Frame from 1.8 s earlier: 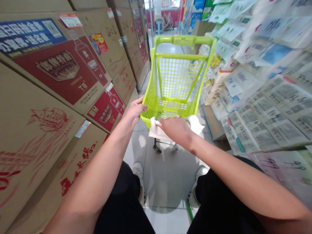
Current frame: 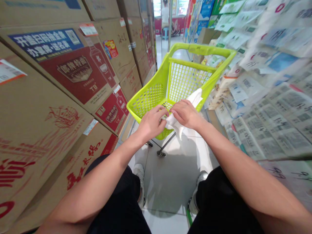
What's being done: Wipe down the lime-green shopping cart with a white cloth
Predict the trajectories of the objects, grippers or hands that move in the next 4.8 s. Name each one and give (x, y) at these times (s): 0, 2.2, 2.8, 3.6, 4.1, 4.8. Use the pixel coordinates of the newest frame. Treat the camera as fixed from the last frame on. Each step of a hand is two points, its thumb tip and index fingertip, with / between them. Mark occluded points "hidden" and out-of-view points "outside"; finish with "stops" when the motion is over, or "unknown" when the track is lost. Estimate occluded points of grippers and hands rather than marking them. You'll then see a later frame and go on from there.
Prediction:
lime-green shopping cart: (176, 90) (178, 92) (183, 94) (183, 94) (185, 94) (187, 92)
white cloth: (182, 114) (190, 105) (192, 106) (215, 97) (210, 100) (196, 110)
left hand: (163, 121)/(169, 117) (141, 130)/(139, 130) (148, 124)/(148, 124) (152, 124)/(154, 120) (158, 126)/(158, 124) (158, 130)/(156, 126)
right hand: (172, 112)/(170, 114) (177, 106)/(177, 106) (179, 105)/(179, 103) (200, 92)/(200, 93) (199, 95)/(199, 98) (188, 104)/(184, 105)

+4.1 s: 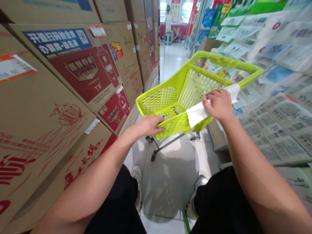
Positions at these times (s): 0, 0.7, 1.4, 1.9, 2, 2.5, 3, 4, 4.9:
white cloth: (213, 105) (199, 113) (193, 116) (181, 121) (197, 115) (190, 117) (197, 114) (182, 122) (187, 120)
left hand: (162, 128)/(161, 126) (161, 132)/(159, 127) (158, 132)/(157, 128) stops
right hand: (202, 100)/(202, 103) (192, 107)/(188, 109) (180, 113)/(186, 114) (171, 121)/(175, 120) (188, 110)/(191, 113) (186, 114)/(184, 116) (183, 109)/(189, 112) (177, 116)/(182, 117) (180, 112)/(180, 115)

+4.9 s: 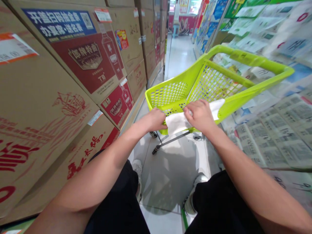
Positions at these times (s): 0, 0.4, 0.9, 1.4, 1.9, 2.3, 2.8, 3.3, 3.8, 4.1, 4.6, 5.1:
lime-green shopping cart: (203, 92) (204, 92) (205, 93) (203, 93) (205, 94) (203, 94) (202, 98) (195, 94) (185, 89) (184, 87) (180, 90) (181, 93)
white cloth: (194, 117) (214, 109) (208, 115) (204, 115) (222, 107) (218, 109) (250, 103) (249, 93) (211, 106) (191, 103) (218, 82) (207, 94)
left hand: (168, 126)/(162, 123) (169, 127)/(163, 123) (169, 127)/(163, 123) (170, 129)/(163, 124) (170, 127)/(164, 123) (170, 127)/(165, 120) (154, 113)/(153, 111) (165, 104)/(163, 90) (167, 88)/(166, 88) (167, 89)/(164, 86) (167, 71)/(171, 64) (160, 80)/(151, 98)
right hand: (187, 108)/(187, 112) (189, 108)/(192, 113) (180, 112)/(183, 116) (181, 113)/(181, 114) (201, 105)/(201, 103) (194, 109)/(196, 111) (228, 97)/(227, 99) (236, 96)/(235, 90) (251, 87)/(244, 81) (231, 94)/(228, 100) (262, 48)/(280, 28) (180, 90)/(181, 84)

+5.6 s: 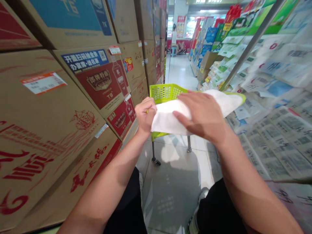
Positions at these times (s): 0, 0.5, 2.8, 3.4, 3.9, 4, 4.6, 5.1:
lime-green shopping cart: (175, 112) (178, 110) (192, 113) (195, 115) (188, 111) (188, 111) (186, 110) (190, 111)
white cloth: (194, 112) (217, 105) (269, 119) (210, 126) (190, 121) (192, 121) (215, 121) (216, 124)
left hand: (155, 103)/(151, 115) (154, 102)/(153, 114) (165, 116)/(162, 104) (162, 114)/(158, 103) (152, 108)/(150, 97) (153, 107)/(149, 97) (154, 105)/(151, 97) (161, 106)/(157, 101)
right hand: (176, 110)/(177, 105) (205, 96)/(204, 100) outside/(301, 102) (206, 117)/(206, 125) (201, 118)/(192, 117) (201, 114)/(195, 111) (208, 110)/(208, 118) (210, 112)/(209, 119)

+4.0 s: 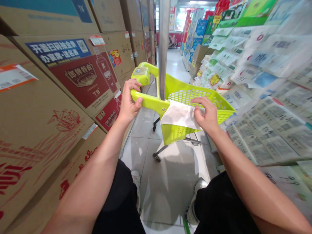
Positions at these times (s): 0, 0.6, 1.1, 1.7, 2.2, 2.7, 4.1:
white cloth: (184, 116) (207, 114) (208, 117) (200, 116) (200, 116) (202, 116) (210, 115)
left hand: (142, 102)/(138, 92) (144, 99)/(141, 92) (150, 101)/(146, 96) (153, 102)/(149, 96) (156, 102)/(151, 96) (159, 104)/(153, 97) (160, 107)/(154, 99)
right hand: (193, 107)/(187, 105) (200, 104)/(201, 112) (202, 106)/(202, 112) (196, 104)/(197, 114) (192, 104)/(198, 113) (193, 106)/(198, 112) (205, 102)/(207, 113)

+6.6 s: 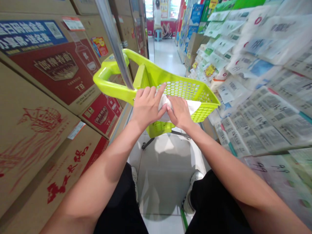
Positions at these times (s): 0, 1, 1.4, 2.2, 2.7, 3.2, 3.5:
white cloth: (177, 106) (177, 109) (187, 111) (177, 110) (176, 111) stops
left hand: (167, 105)/(165, 87) (168, 108)/(161, 93) (164, 107)/(158, 97) (162, 106)/(155, 98) (160, 104)/(156, 99) (160, 104)/(155, 100) (165, 106)/(158, 94)
right hand: (166, 108)/(165, 99) (169, 112)/(172, 98) (182, 102)/(186, 102) (177, 104)/(177, 104) (175, 104)/(176, 103) (178, 100)/(182, 107) (174, 100)/(175, 105)

